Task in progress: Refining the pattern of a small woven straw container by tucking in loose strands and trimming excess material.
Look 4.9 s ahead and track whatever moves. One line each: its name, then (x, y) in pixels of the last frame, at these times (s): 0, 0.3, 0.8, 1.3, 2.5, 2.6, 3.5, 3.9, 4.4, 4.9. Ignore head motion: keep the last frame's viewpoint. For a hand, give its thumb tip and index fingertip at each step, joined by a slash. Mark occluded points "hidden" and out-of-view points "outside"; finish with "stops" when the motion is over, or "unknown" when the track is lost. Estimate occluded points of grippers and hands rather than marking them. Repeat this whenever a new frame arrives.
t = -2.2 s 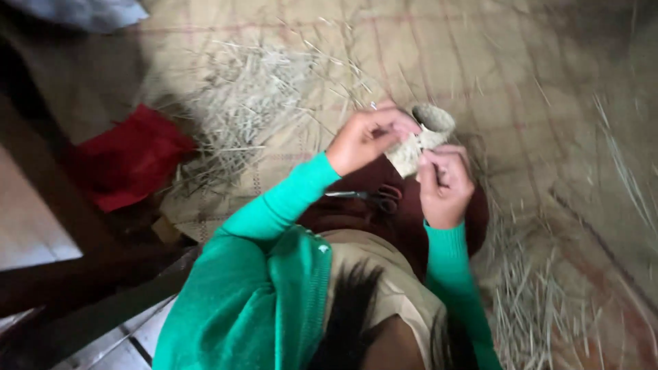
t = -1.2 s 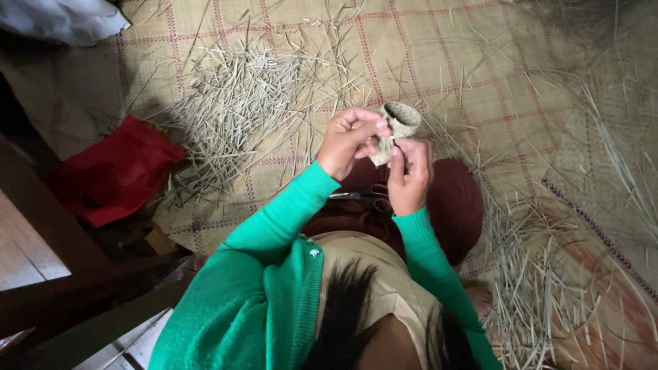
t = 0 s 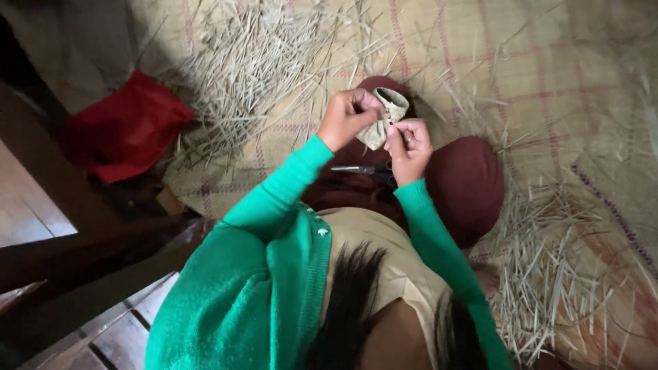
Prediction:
small woven straw container: (385, 116) (369, 127) (368, 131) stops
thin dark weaving tool: (390, 123) (376, 133) (375, 138) stops
left hand: (376, 115)/(380, 109) (365, 126)/(363, 123) (363, 131)/(363, 128) (362, 132)/(362, 129) (364, 138)/(362, 124) (362, 137)/(360, 124) (355, 137)/(353, 115) (355, 140)/(348, 118) (354, 139)/(352, 118) (356, 134)/(353, 120)
right hand: (392, 126)/(396, 125) (378, 137)/(380, 136) (376, 139)/(379, 139) (375, 141)/(378, 139) (376, 141)/(379, 140) (376, 141)/(379, 140) (371, 147)/(375, 145) stops

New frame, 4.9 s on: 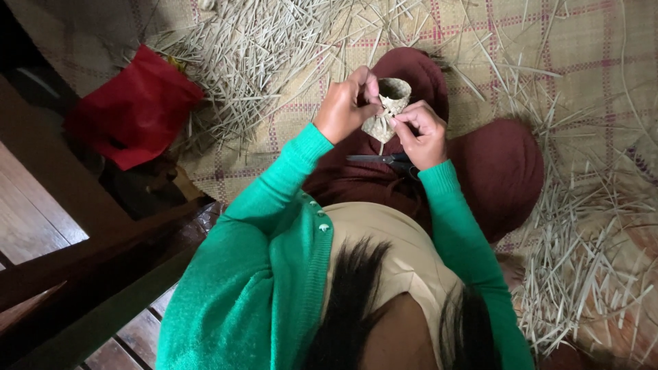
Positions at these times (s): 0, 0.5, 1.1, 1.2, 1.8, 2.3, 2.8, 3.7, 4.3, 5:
thin dark weaving tool: (394, 117) (395, 115) (400, 115) (402, 116) (399, 118) (402, 119) (405, 118) (410, 118) (409, 109) hidden
left hand: (376, 109)/(373, 94) (379, 108)/(373, 97) (378, 114)/(389, 89) (384, 113)/(393, 88) (389, 115)/(388, 97) (385, 105)/(382, 98) (397, 111)/(386, 104) (389, 118)/(382, 106) (377, 108)/(379, 99) (383, 96)/(380, 103)
right hand: (393, 122)/(397, 123) (396, 121)/(398, 121) (400, 124)/(400, 115) (403, 120)/(401, 115) (401, 124)/(396, 115) (407, 125)/(396, 108) (411, 129)/(399, 111) (396, 123)/(399, 120) (400, 110)/(401, 111) (406, 120)/(393, 111)

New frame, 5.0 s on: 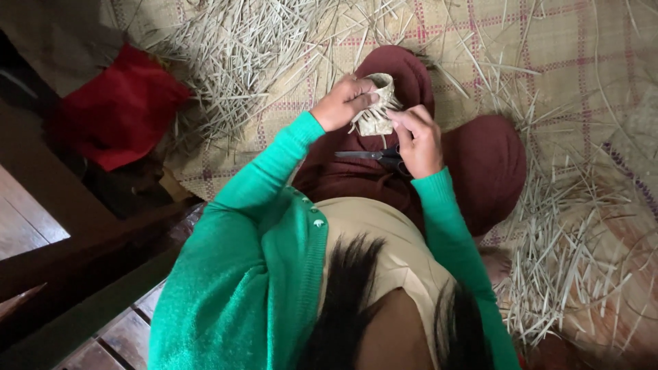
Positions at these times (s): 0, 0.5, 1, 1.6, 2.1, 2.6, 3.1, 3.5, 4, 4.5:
small woven straw container: (376, 105) (377, 103) (376, 111) (379, 123) (379, 126) (378, 124) (371, 107) (372, 106) (369, 115) (380, 104)
left hand: (374, 98)/(371, 105) (373, 100)/(367, 109) (370, 100)/(366, 114) (377, 108)/(387, 106) (379, 116)/(386, 101) (383, 102)/(382, 107) (375, 84)/(362, 66) (371, 81)/(370, 71) (384, 101)/(381, 93) (387, 93)/(390, 88)
right hand: (396, 121)/(384, 112) (395, 121)/(382, 108) (392, 121)/(382, 115) (384, 121)/(387, 126) (392, 121)/(392, 116) (383, 117)/(395, 98) (382, 104)/(390, 86) (375, 110)/(382, 88) (384, 110)/(384, 88) (393, 98)/(393, 88)

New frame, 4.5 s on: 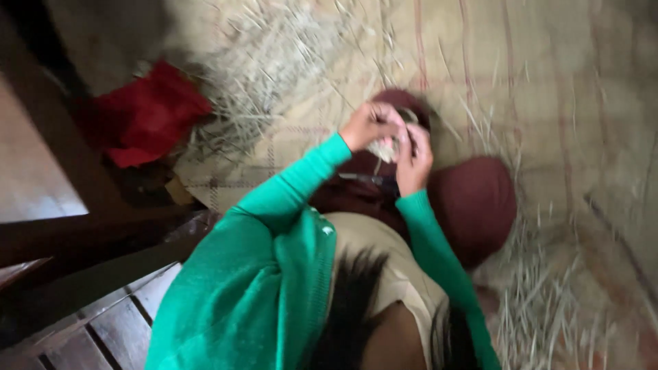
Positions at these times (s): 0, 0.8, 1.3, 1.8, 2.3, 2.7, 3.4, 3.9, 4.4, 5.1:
small woven straw container: (391, 139) (393, 123) (392, 129) (388, 134) (389, 136) (388, 138) (390, 141) (393, 139) stops
thin dark weaving tool: hidden (398, 131) (401, 138) (400, 142) (398, 143) (401, 146) (402, 147) (405, 147) (404, 153) (414, 145)
left hand: (397, 131)/(400, 127) (387, 108)/(386, 107) (389, 126)/(387, 122) (388, 130)/(386, 124) (385, 131)/(386, 126) (390, 134)/(389, 129) (396, 137)/(395, 129) (390, 139)/(395, 125) (384, 139)/(389, 132) (382, 132)/(390, 123)
right hand: (403, 134)/(404, 126) (398, 135)/(405, 123) (400, 139)/(402, 138) (399, 143)/(402, 144) (398, 144)/(401, 145) (399, 146)/(402, 148) (401, 147)/(402, 148) (408, 150)/(405, 145) (405, 160)/(399, 146) (404, 152)/(410, 146)

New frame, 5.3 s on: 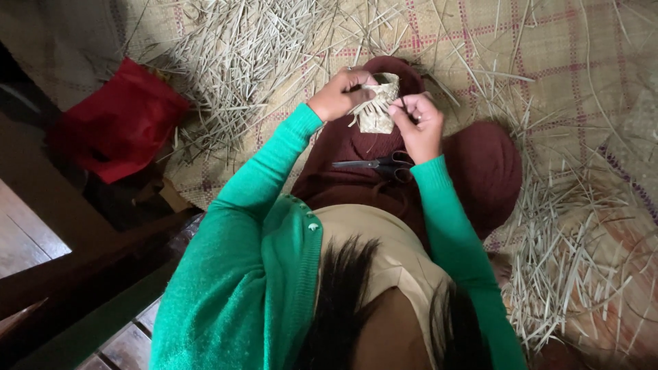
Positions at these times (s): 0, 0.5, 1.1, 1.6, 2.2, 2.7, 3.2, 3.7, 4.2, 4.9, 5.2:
small woven straw container: (377, 104) (378, 107) (379, 102) (379, 106) (385, 106) (385, 105) (390, 104) (396, 96) (391, 94) (439, 141) (437, 143)
scissors with black and red handles: (373, 164) (373, 164) (373, 164) (373, 164) (373, 164) (373, 164) (373, 164) (380, 159) (447, 174) (486, 152) (484, 151)
thin dark weaving tool: (404, 105) (404, 87) (399, 112) (394, 111) (398, 108) (395, 113) (394, 126) (383, 131) (362, 129) (388, 151) (384, 151)
left hand: (372, 96)/(376, 95) (382, 95)/(383, 97) (375, 90)/(378, 95) (377, 95)/(379, 99) (375, 104)/(385, 97) (378, 108)/(378, 95) (377, 88)/(382, 85) (386, 78)/(393, 75) (385, 85)/(391, 81) (435, 130)/(441, 128) (430, 132)/(438, 128)
right hand: (393, 111)/(397, 110) (393, 93)/(395, 92) (401, 123)/(392, 107) (395, 117)/(391, 111) (396, 114)/(397, 110) (397, 116)/(394, 108) (395, 142)/(394, 140) (398, 174)/(397, 161) (475, 203)/(472, 178) (494, 190)/(505, 155) (502, 188)/(506, 156)

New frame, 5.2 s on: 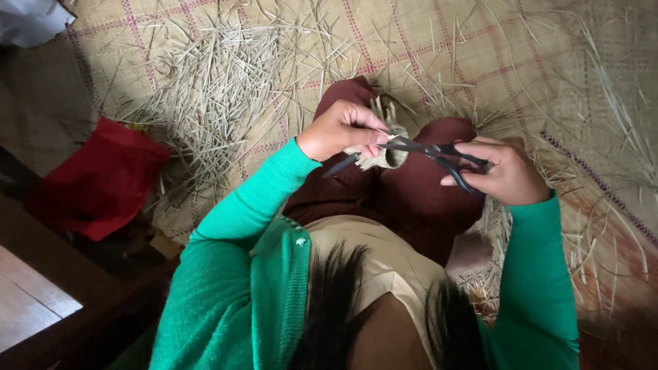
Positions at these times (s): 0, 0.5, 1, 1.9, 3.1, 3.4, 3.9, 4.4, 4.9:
small woven straw container: (387, 150) (388, 145) (395, 154) (363, 125) (338, 108) stops
scissors with black and red handles: (431, 150) (431, 157) (430, 171) (390, 190) (381, 194) stops
thin dark weaving tool: (340, 165) (350, 173) (361, 180) (344, 160) (343, 126) stops
left hand: (378, 141)/(384, 137) (377, 149)/(389, 142) (380, 160)/(395, 155) (356, 125)/(355, 117) (327, 112)/(325, 112) (330, 108)/(327, 108) stops
right hand: (455, 181)/(452, 151) (462, 181)/(451, 158) (455, 197)/(447, 177) (418, 194)/(417, 192) (332, 131)/(355, 103) (341, 127)/(347, 121) stops

